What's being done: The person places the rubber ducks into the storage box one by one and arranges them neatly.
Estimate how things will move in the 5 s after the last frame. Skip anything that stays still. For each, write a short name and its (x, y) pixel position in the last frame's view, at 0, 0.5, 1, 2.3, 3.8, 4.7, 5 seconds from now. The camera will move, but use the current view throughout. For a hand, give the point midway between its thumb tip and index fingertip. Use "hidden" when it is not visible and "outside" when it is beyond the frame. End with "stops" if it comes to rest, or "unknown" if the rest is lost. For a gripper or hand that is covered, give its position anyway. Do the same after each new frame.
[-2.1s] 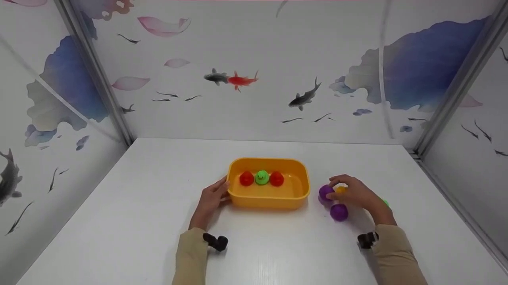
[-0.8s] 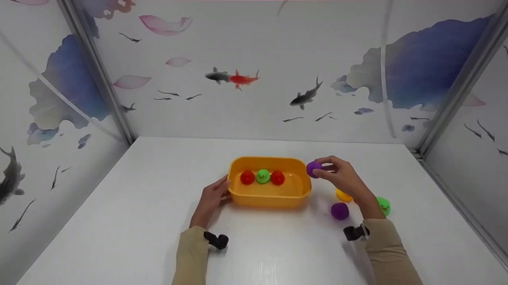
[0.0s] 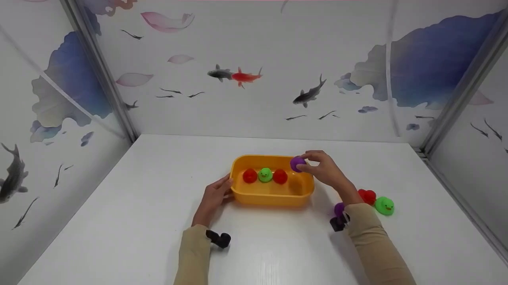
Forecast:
purple rubber duck: (298, 164) (295, 167) (293, 170) (294, 176) stops
right hand: (301, 164) (298, 167) (296, 169) (299, 168) (356, 178) (351, 190) (351, 190)

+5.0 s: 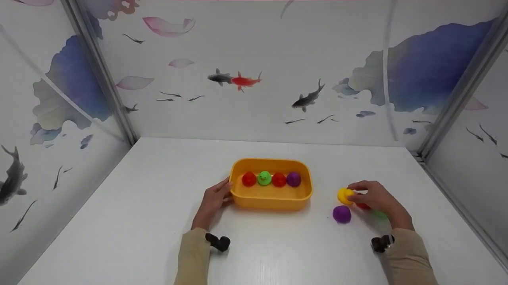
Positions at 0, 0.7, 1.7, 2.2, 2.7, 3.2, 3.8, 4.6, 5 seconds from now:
yellow rubber duck: (345, 196) (332, 183) (302, 178) (285, 181) (270, 181) (259, 180) (251, 185) (248, 188) (247, 189)
right hand: (349, 193) (335, 181) (306, 176) (290, 178) (272, 178) (263, 177) (254, 182) (251, 188) (251, 186)

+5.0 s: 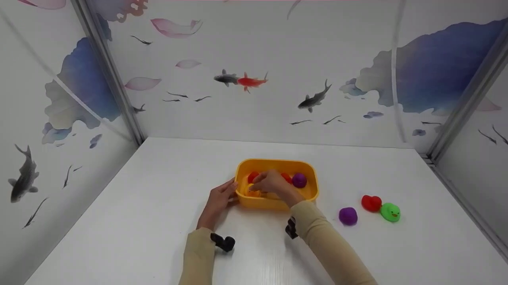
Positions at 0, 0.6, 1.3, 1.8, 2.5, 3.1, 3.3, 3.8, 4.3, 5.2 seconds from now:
right hand: (256, 187) (265, 181) (305, 182) (331, 180) (346, 191) (346, 203) (347, 207) (348, 213) (347, 215) (345, 208)

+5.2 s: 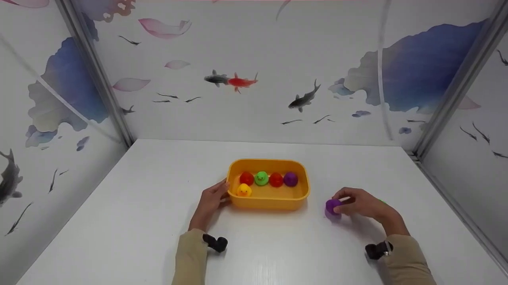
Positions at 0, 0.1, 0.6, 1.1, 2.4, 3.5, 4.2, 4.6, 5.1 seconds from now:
purple rubber duck: (333, 207) (333, 205) (328, 197) (322, 193) (293, 190) (270, 186) (263, 187) (263, 189) (260, 190)
right hand: (335, 205) (335, 203) (332, 197) (326, 194) (295, 187) (272, 183) (265, 185) stops

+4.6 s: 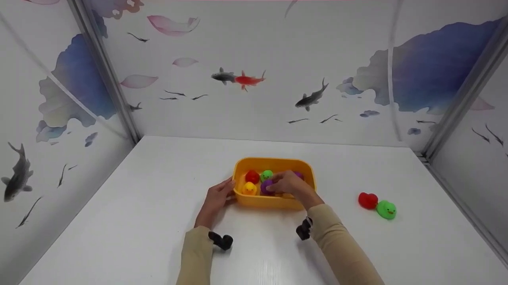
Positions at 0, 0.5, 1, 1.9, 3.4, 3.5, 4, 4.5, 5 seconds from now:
right hand: (271, 186) (269, 188) (271, 185) (301, 179) (370, 180) (371, 182) (373, 190) (374, 194) (372, 198)

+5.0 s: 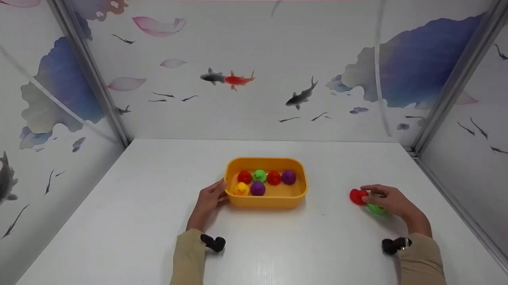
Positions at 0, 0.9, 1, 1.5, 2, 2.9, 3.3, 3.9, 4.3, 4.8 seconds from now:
red rubber duck: (358, 196) (359, 195) (360, 193) (357, 183) (348, 178) (325, 175) (316, 176) (294, 179) (287, 177) (278, 180)
right hand: (363, 193) (364, 194) (364, 193) (359, 183) (352, 177) (328, 174) (317, 176) (297, 177) (288, 175) (281, 177)

